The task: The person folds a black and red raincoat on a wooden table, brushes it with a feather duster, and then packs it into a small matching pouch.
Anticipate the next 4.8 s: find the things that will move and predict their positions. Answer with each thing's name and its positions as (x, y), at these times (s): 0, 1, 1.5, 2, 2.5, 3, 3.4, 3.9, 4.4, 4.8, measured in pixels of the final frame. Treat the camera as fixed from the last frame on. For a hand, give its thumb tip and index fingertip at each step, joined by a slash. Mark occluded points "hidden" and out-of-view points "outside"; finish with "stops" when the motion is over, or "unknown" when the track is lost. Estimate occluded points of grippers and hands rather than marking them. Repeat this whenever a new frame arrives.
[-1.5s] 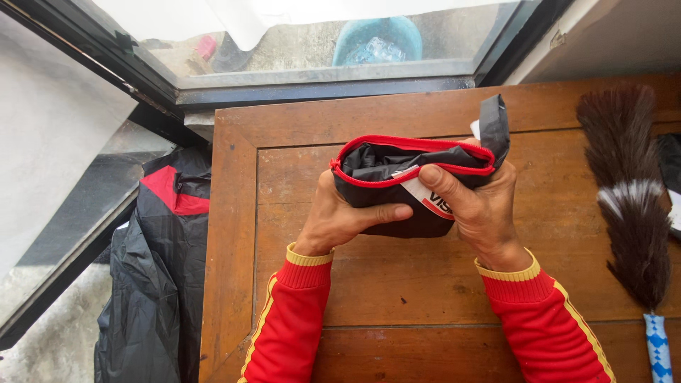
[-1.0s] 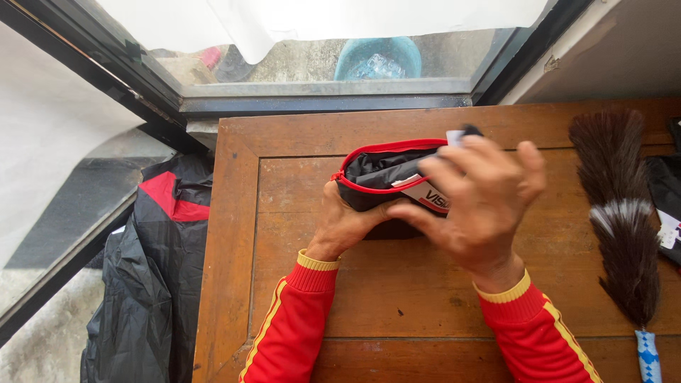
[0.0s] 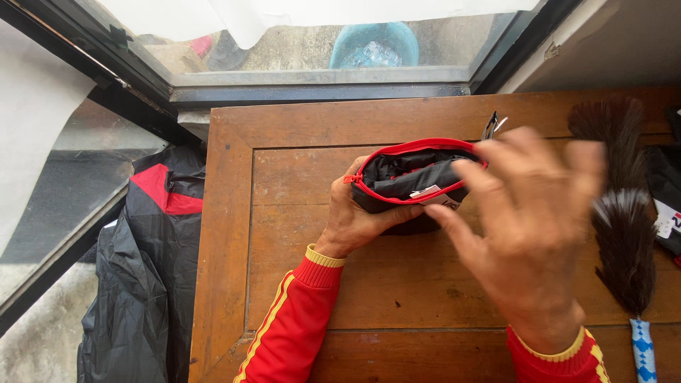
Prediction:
black pouch with red zipper: (415, 185) (404, 214) (409, 206) (424, 214) (435, 220) (433, 226) (430, 230) (410, 229) (397, 222) (408, 227)
left hand: (421, 212)/(396, 161) (376, 207)/(393, 161) (380, 207)/(389, 177) (391, 225)/(397, 194) (400, 236)/(402, 196) (401, 235)/(403, 204) (402, 241)/(396, 235) (361, 219)/(359, 211) (409, 256)/(398, 184) (413, 237)/(403, 196)
right hand: (429, 208)/(463, 167) (389, 205)/(397, 203) (386, 215)/(376, 201) (385, 236)/(374, 222) (396, 231)/(401, 221) (420, 212)/(427, 218) (429, 208)/(437, 224) (412, 253)/(419, 208) (407, 248)/(399, 223) (416, 239)/(411, 213)

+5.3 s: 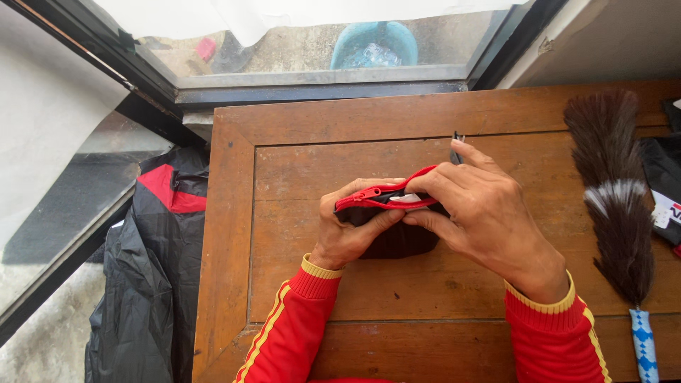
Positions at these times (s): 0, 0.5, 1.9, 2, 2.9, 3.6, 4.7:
black pouch with red zipper: (398, 213) (398, 207) (411, 201) (411, 201) (386, 208) (390, 213) (384, 216)
left hand: (402, 215)/(398, 188) (400, 213)/(394, 189) (388, 235)/(372, 190) (391, 238)/(367, 189) (339, 197)/(357, 163) (404, 221)/(397, 194) (391, 219)/(384, 196)
right hand: (403, 215)/(411, 197) (416, 215)/(424, 179) (380, 237)/(395, 238) (383, 231)/(394, 237) (414, 244)/(413, 187) (407, 215)/(410, 202) (404, 222)/(411, 181)

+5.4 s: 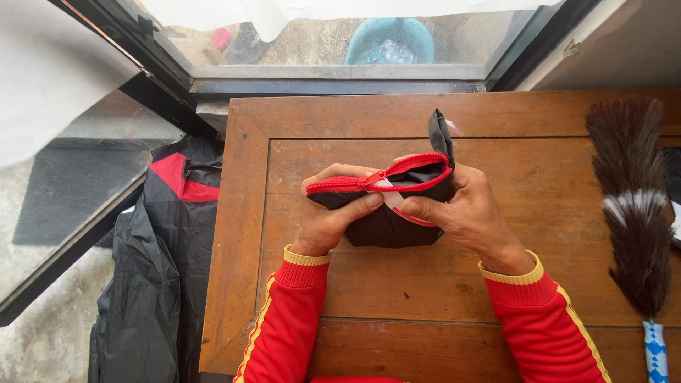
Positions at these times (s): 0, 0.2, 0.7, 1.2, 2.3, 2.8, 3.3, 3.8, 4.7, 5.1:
black pouch with red zipper: (388, 205) (388, 205) (394, 208) (406, 195) (417, 192) (416, 191) (397, 206) (422, 190) (442, 164) (444, 165)
left hand: (385, 204)/(371, 185) (388, 197)/(374, 177) (399, 198)/(385, 183) (413, 207)/(403, 191) (420, 209)/(408, 198) (420, 208)/(407, 197) (379, 182)/(368, 171) (433, 222)/(410, 180) (399, 201)/(393, 191) (401, 184)/(381, 163)
right hand: (394, 213)/(399, 178) (397, 196)/(407, 180) (408, 188)/(416, 182) (429, 191)/(439, 173) (458, 170)/(475, 175) (459, 164)/(476, 176) (485, 158)/(509, 151) (461, 156)/(456, 171) (449, 175)/(462, 150) (452, 171)/(472, 149)

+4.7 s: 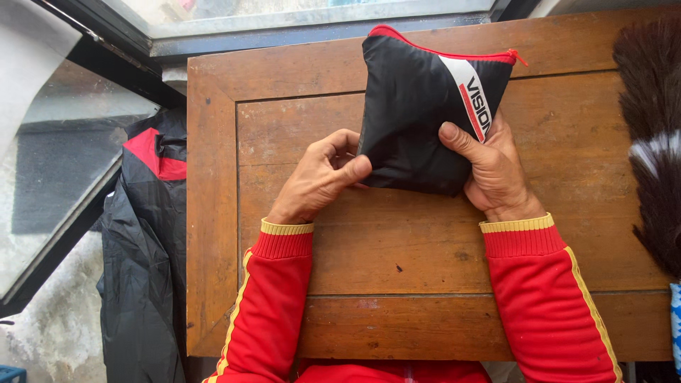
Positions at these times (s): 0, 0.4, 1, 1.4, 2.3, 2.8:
black pouch with red zipper: (428, 115) (430, 115) (401, 140) (405, 130) (403, 149) (406, 179)
left hand: (377, 163)/(373, 153) (378, 143)/(354, 119) (369, 176)/(376, 138) (395, 165)/(372, 125) (404, 189)/(361, 118) (400, 152)/(377, 149)
right hand: (436, 127)/(454, 95) (439, 122)/(464, 91) (445, 144)/(460, 105) (413, 170)/(438, 114) (389, 198)/(418, 136) (424, 147)/(434, 151)

